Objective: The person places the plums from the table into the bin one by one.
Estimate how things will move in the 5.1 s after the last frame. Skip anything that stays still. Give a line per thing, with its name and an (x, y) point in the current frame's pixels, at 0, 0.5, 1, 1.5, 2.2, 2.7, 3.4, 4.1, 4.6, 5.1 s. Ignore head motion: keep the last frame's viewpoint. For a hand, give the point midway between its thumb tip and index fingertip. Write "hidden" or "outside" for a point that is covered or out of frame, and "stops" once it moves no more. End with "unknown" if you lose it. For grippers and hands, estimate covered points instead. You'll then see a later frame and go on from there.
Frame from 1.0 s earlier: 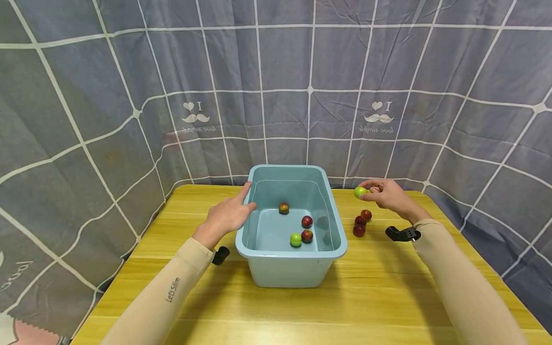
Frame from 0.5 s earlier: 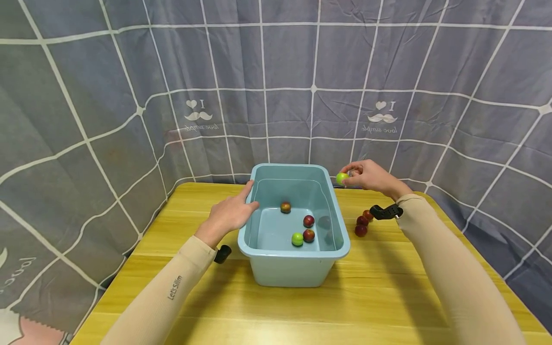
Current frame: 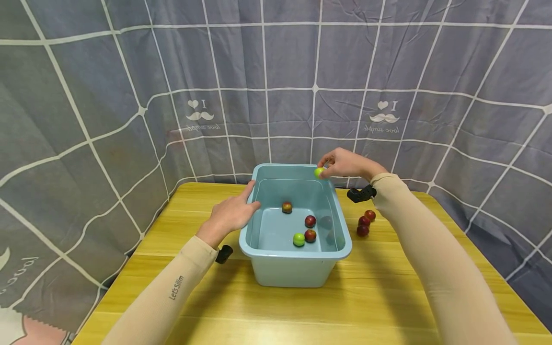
green plum: (319, 172) (306, 177) (305, 198) (298, 211) stops
right hand: (316, 174) (302, 178) (301, 181) (311, 179) (347, 185) (358, 193) (366, 203) (370, 209) (368, 211) (368, 213)

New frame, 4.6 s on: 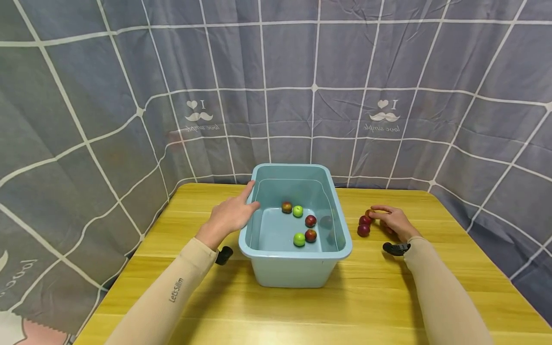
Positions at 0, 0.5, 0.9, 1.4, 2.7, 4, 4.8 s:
orange-red plum: (370, 215) (370, 215) (371, 214) (372, 212) (359, 187) (320, 177) (299, 187)
right hand: (368, 211) (369, 213) (369, 213) (371, 209) (357, 187) (316, 178) (295, 190)

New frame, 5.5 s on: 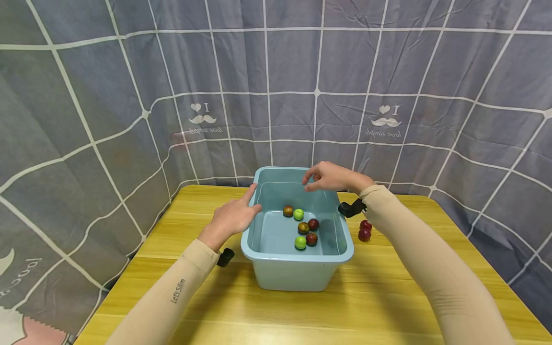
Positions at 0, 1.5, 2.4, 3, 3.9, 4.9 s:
right hand: (301, 189) (363, 194) (369, 210) (366, 218) (363, 224) (367, 216)

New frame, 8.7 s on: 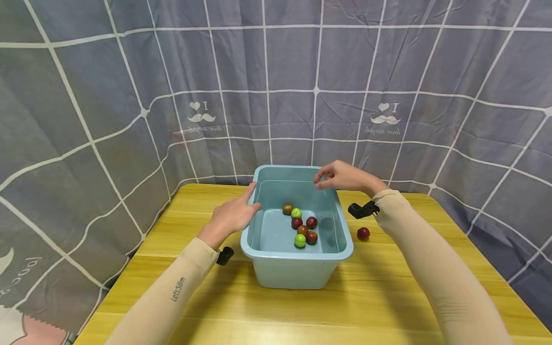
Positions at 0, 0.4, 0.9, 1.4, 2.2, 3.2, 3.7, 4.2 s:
right hand: (313, 186) (329, 186) (346, 191) (353, 202) (361, 219) (361, 230) (360, 231) (359, 226)

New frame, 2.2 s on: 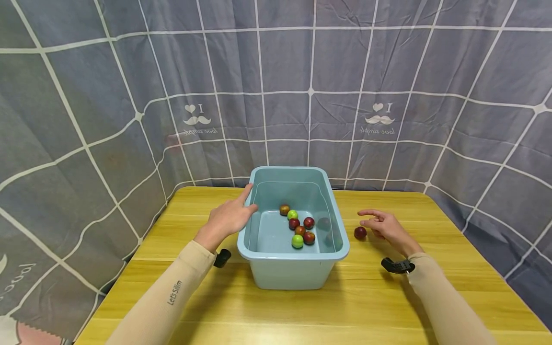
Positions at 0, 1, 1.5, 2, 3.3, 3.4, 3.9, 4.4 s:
dark red plum: (361, 233) (359, 231) (359, 232) (358, 226) (326, 173) (322, 172) (308, 172) (306, 178)
right hand: (357, 218) (357, 229) (357, 230) (356, 226) (324, 174) (319, 172) (306, 175) (302, 180)

